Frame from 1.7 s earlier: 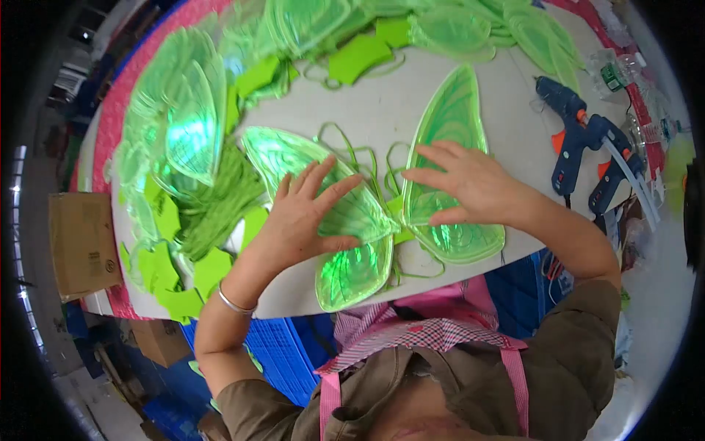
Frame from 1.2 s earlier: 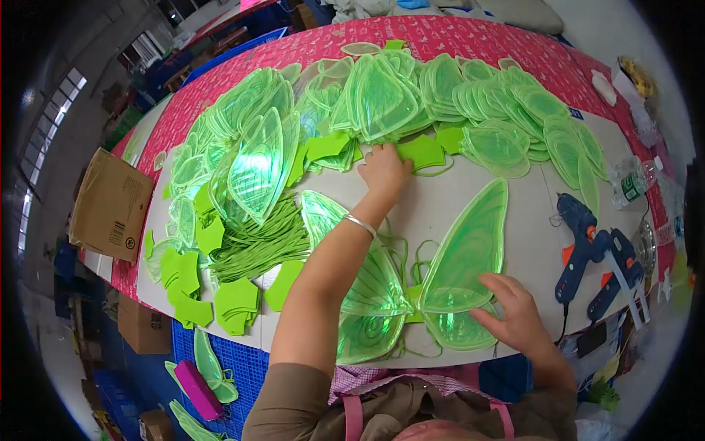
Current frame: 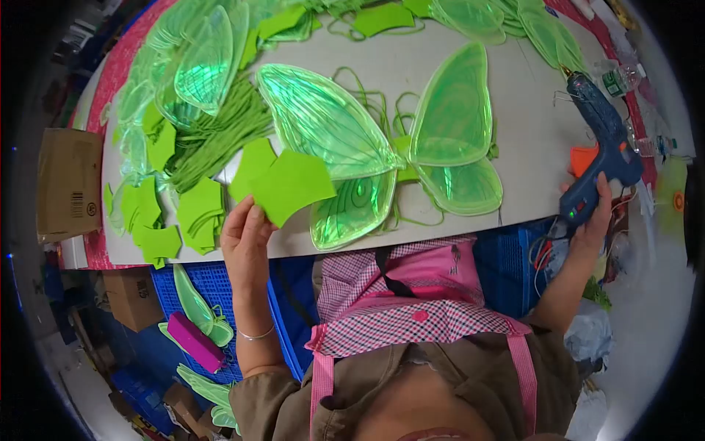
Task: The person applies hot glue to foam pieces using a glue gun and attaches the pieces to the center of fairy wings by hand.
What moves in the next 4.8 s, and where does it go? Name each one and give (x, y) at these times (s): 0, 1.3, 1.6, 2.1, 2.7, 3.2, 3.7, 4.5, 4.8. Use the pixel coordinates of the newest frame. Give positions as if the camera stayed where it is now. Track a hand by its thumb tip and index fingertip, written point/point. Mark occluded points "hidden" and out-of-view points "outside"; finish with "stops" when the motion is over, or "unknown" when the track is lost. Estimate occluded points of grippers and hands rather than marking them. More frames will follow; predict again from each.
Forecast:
blue hot glue gun: (609, 143) (382, 186) (438, 192) (408, 152) (450, 149) (475, 179) (429, 170) (445, 168) (464, 158)
green foam piece: (292, 185) (326, 180) (337, 185) (330, 191) (343, 185) (347, 183) (336, 184) (341, 182) (346, 182)
left hand: (253, 208)/(256, 191) (295, 198)/(280, 180) (293, 201)/(278, 185) (295, 203)/(278, 188) (296, 200)/(283, 187) (298, 196)/(287, 183) (298, 199)/(284, 185) stops
right hand: (600, 168)/(585, 147) (400, 214)/(388, 215) (452, 217)/(431, 219) (424, 170)/(404, 177) (473, 168)/(442, 180) (495, 199)/(466, 205) (441, 208)/(422, 197) (460, 192)/(437, 198) (475, 183)/(455, 187)

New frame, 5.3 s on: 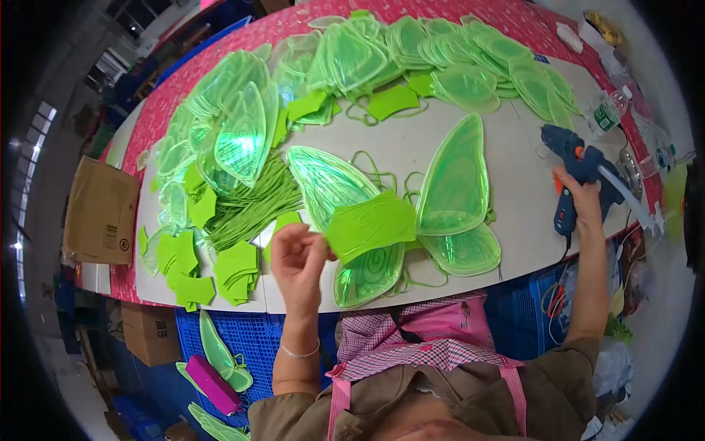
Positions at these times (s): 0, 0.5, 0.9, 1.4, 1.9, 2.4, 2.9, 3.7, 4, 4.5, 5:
green foam piece: (371, 226) (387, 225) (404, 239) (452, 235) (419, 235) (414, 238) (429, 235) (408, 233) stops
left hand: (320, 241)/(303, 227) (345, 238)/(331, 222) (354, 246)/(344, 229) (338, 253)/(331, 239) (370, 279)/(371, 244) (384, 280)/(386, 244) (441, 188)/(434, 149) (427, 199)/(424, 160) (394, 281)/(399, 237) (390, 289)/(397, 240) (195, 239)/(179, 231)
right hand: (560, 173)/(562, 166) (530, 235)/(542, 222) (458, 263)/(459, 255) (481, 219)/(484, 219) (430, 203)/(435, 202) (432, 211)/(437, 211) (449, 169)/(447, 180) (456, 166)/(453, 172) (415, 192)/(419, 157) (374, 205)/(378, 150) (372, 216)/(376, 178)

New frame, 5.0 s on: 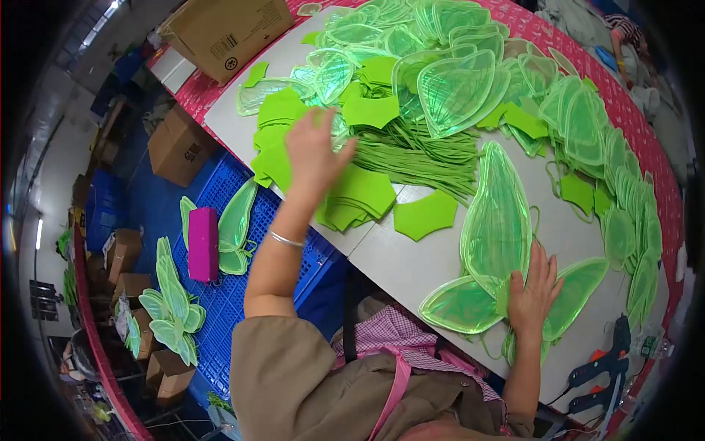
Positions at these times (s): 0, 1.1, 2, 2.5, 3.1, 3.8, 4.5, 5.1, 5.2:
blue hot glue gun: (613, 353) (613, 353) (613, 353) (613, 353) (613, 370) (587, 347) (567, 367) (565, 357) (564, 348)
left hand: (346, 134)/(337, 111) (506, 308)/(527, 289) (488, 341)/(520, 311) (486, 308)/(513, 272) (494, 315)/(527, 280) (491, 311)/(525, 278) (490, 312)/(519, 276) stops
right hand: (513, 272)/(537, 246) (548, 328)/(546, 326) (518, 340)/(530, 327) (595, 381)/(601, 387) (610, 384)/(606, 361) (583, 365)/(572, 353) (559, 388)/(548, 371) (557, 379)/(546, 366) (557, 371)/(545, 362)

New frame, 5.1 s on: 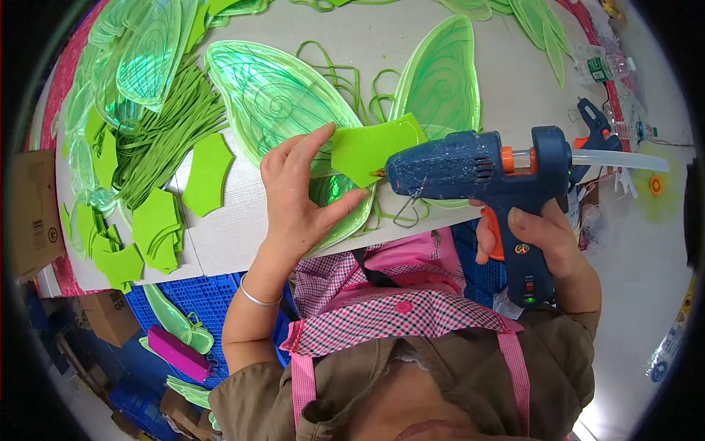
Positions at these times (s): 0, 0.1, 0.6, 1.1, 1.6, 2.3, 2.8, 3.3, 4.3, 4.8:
blue hot glue gun: (496, 174) (477, 165) (474, 114) (533, 137) (537, 181) (484, 169) (540, 144) (565, 105) stops
left hand: (355, 194)/(328, 130) (353, 194)/(327, 131) (353, 194)/(329, 129) (359, 192)/(335, 127) (353, 193)/(324, 126) (358, 192)/(332, 126) (358, 191)/(335, 128) (240, 178)/(202, 142) (124, 107)/(115, 97) (148, 83)/(149, 73)
right hand: (511, 212)/(480, 201) (499, 207)/(472, 198) (497, 156)/(462, 148) (550, 176)/(513, 167) (550, 229)/(512, 201) (506, 220)/(477, 196) (557, 185)/(532, 163) (551, 105)/(553, 92) (101, 140)/(113, 129) outside

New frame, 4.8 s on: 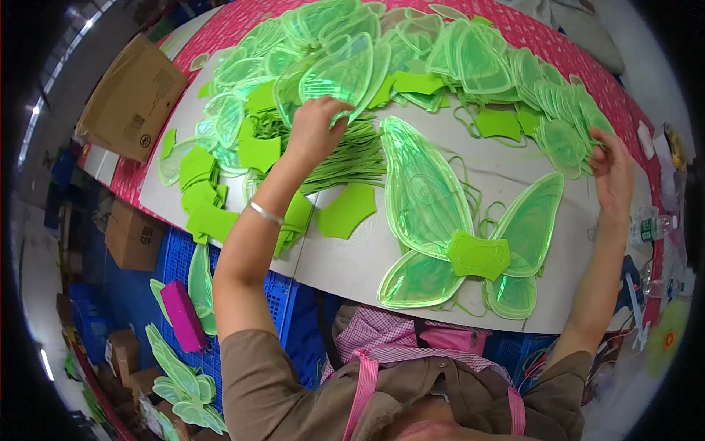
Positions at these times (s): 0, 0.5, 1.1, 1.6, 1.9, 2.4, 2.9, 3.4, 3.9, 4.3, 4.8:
green elastic cord: hidden (548, 171) (601, 250) (571, 251) (570, 227) (565, 231) (540, 237) (540, 237) (540, 237) (534, 252) (547, 278)
green elastic cord: hidden hidden hidden (399, 242) (398, 257) (400, 257) (381, 265) (380, 263) (436, 194) (402, 197) (412, 193)
left hand: (346, 115)/(351, 108) (377, 129)/(373, 126) outside (329, 130)/(342, 120) (430, 233)/(435, 227) (440, 227)/(443, 221) (475, 229)/(489, 219) (484, 222)/(501, 214) (404, 185)/(409, 165) (353, 250)/(357, 231) (375, 258)/(378, 253)
right hand: (606, 133)/(596, 127) (626, 183)/(625, 171) (655, 252)/(656, 242) (552, 278)/(548, 269) (532, 250)/(526, 242) (510, 235)/(504, 225) (521, 268)/(525, 254) (486, 277)/(491, 255) (580, 223)/(579, 221) (573, 213)/(571, 217) (584, 234)/(585, 225)

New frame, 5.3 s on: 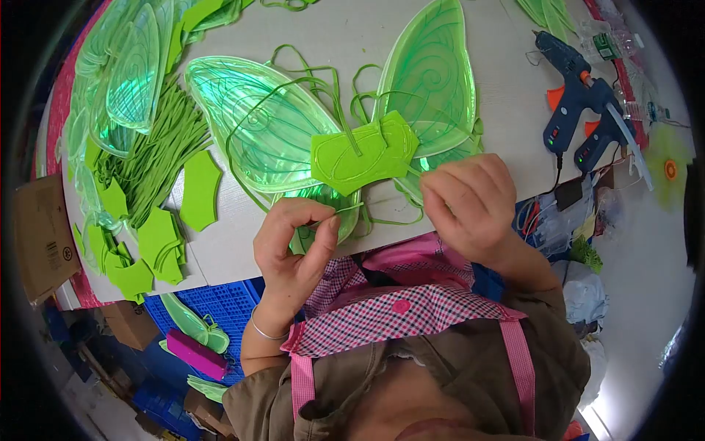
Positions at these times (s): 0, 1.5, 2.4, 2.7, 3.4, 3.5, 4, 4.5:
green elastic cord: (457, 128) (411, 107) (471, 120) hidden hidden hidden hidden hidden
green elastic cord: (233, 132) (269, 141) stops
small translucent green wing: hidden hidden hidden hidden (78, 187) (78, 185) (34, 225) (308, 217)
small translucent green wing: hidden hidden hidden hidden outside outside outside (442, 171)
left hand: (331, 219)/(323, 213) (355, 260)/(359, 247) (324, 250)/(326, 232) (268, 205)/(259, 184) (89, 176)/(83, 186) (90, 174)/(85, 183) (44, 258)/(39, 252) (261, 234)/(259, 212)
right hand: (434, 185)/(431, 175) (362, 184)/(364, 176) unknown

